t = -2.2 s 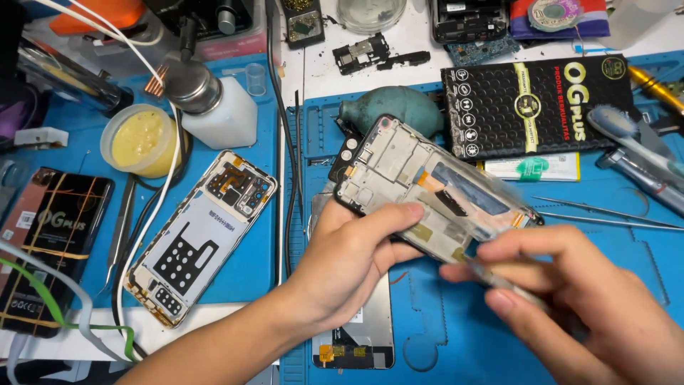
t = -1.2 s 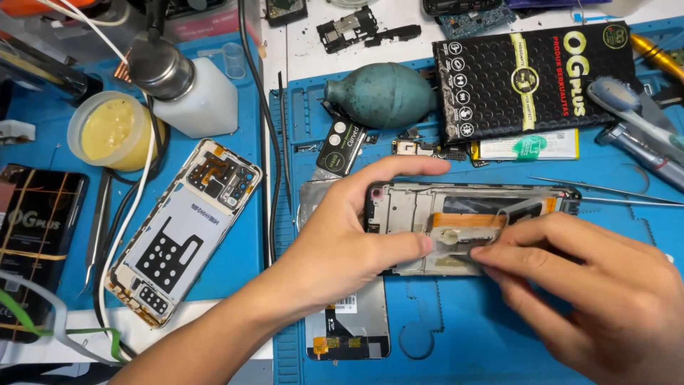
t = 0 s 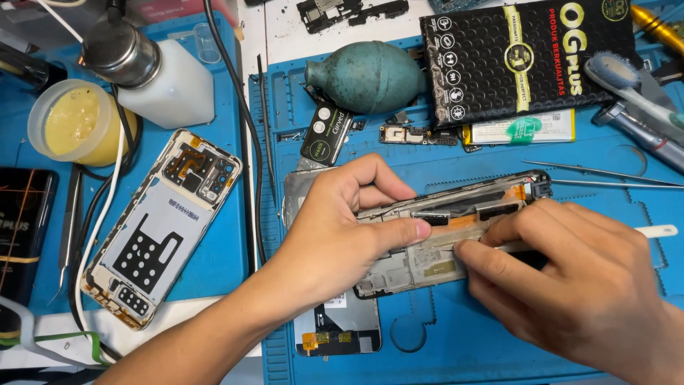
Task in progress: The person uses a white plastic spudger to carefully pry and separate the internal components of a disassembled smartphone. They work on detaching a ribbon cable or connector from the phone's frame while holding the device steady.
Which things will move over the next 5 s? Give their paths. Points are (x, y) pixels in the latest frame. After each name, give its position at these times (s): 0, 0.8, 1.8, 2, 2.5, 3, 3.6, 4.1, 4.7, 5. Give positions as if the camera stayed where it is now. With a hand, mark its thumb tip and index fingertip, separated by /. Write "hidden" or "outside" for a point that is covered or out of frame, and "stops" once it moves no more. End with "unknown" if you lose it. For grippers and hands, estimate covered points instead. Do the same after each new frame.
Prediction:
white-handled spudger: (566, 242) (563, 244) (564, 243) (561, 245) (559, 244) (557, 245) (558, 246) (557, 247) stops
left hand: (431, 228)/(406, 207) (431, 227)/(406, 207) (430, 228)/(402, 208) (431, 227)/(402, 209) (430, 227)/(402, 209) (429, 229)/(408, 205) (427, 231)/(406, 188) (426, 230)/(407, 192) stops
right hand: (470, 252)/(469, 250) (470, 270)/(469, 256) (473, 264)/(466, 255) (470, 257)/(465, 251) (471, 257)/(462, 250) (467, 264)/(461, 254) (471, 272)/(460, 258) (463, 262)/(459, 255) stops

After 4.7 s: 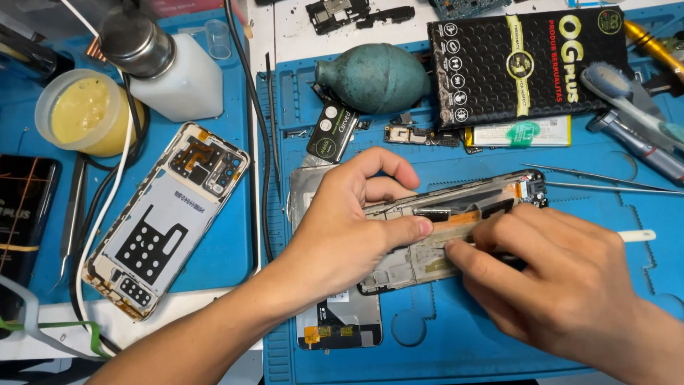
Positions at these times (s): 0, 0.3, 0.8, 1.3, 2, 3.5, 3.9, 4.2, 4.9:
white-handled spudger: (552, 242) (552, 242) (552, 241) (549, 240) (545, 240) (539, 242) (542, 245) (537, 242) (535, 241)
right hand: (464, 260)/(456, 249) (464, 259)/(457, 250) (467, 259)/(459, 248) (463, 257)/(457, 246) (459, 257)/(450, 250) (453, 250)/(446, 247) (455, 262)/(444, 252) (455, 263)/(442, 253) (455, 263)/(439, 250)

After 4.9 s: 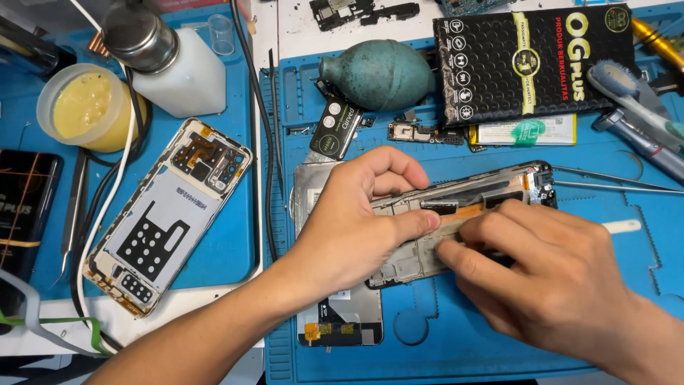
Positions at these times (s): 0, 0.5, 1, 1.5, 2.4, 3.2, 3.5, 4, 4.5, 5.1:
white-handled spudger: (541, 238) (541, 238) (543, 241) (545, 241) (546, 235) (546, 234) (547, 234) (551, 230) (542, 232) (633, 237)
right hand: (460, 260)/(443, 247) (459, 266)/(444, 252) (463, 265)/(446, 254) (467, 261)/(447, 253) (463, 273)/(450, 262) (491, 261)/(456, 263) (497, 262)/(457, 263) (509, 254)/(462, 260) (503, 256)/(458, 264) (634, 255)/(614, 223)

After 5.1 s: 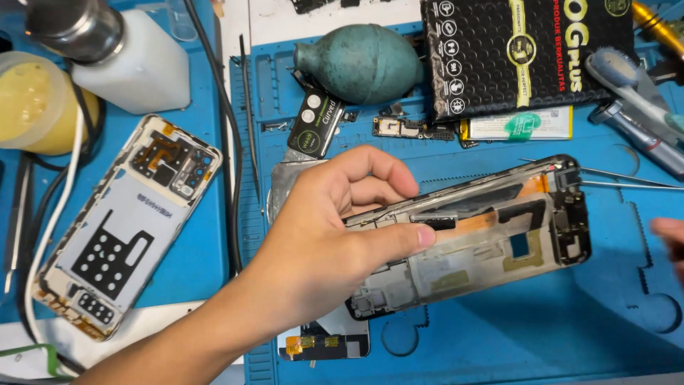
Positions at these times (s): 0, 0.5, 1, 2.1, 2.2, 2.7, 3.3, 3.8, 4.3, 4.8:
grey smartphone mid-frame: (462, 237) (449, 222) (460, 223) (458, 230) (454, 236) stops
white-handled spudger: (633, 238) outside outside outside outside (637, 241) (626, 245) (621, 242) (627, 243) (629, 243)
right hand: (628, 252)/(607, 219) (669, 240)/(658, 199) (642, 252)/(606, 221) (653, 228)/(631, 163) (624, 273)/(572, 229) (542, 273)/(524, 243) (529, 264)/(515, 237) (533, 267)/(516, 240) (531, 267)/(518, 238) (524, 262)/(512, 239)

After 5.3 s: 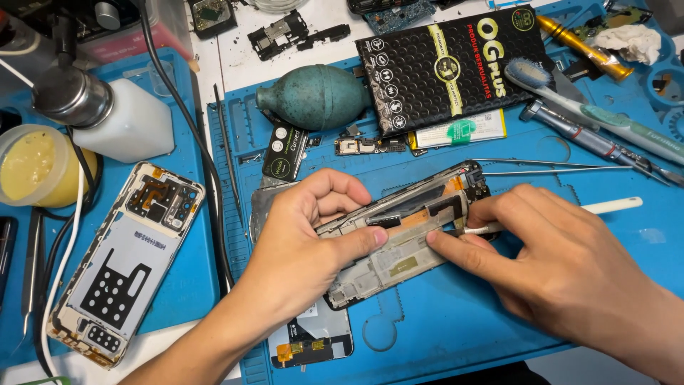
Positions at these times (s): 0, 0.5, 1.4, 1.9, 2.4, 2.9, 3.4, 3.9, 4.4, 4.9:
grey smartphone mid-frame: (402, 234) (402, 234) (403, 233) (402, 234) (403, 235) (399, 238) (404, 237) (406, 237) (416, 240) (424, 263)
white-handled spudger: (541, 219) (541, 219) (532, 222) (545, 225) (504, 240) (513, 243) outside outside (678, 111) hidden
left hand: (386, 233)/(368, 205) (387, 234)/(368, 206) (388, 232)/(367, 206) (384, 232)/(366, 206) (388, 233)/(367, 206) (386, 235)/(367, 206) (386, 232)/(368, 205) (388, 237)/(370, 207) (399, 239)/(380, 208) (396, 263)/(383, 227)
right hand: (500, 237)/(435, 235) (485, 242)/(454, 235) (505, 241)/(442, 237) (512, 260)/(459, 237) (427, 257)/(418, 233) (486, 246)/(478, 244) (678, 108)/(677, 97) outside/(681, 86) (675, 132)/outside (522, 259)/(511, 169)

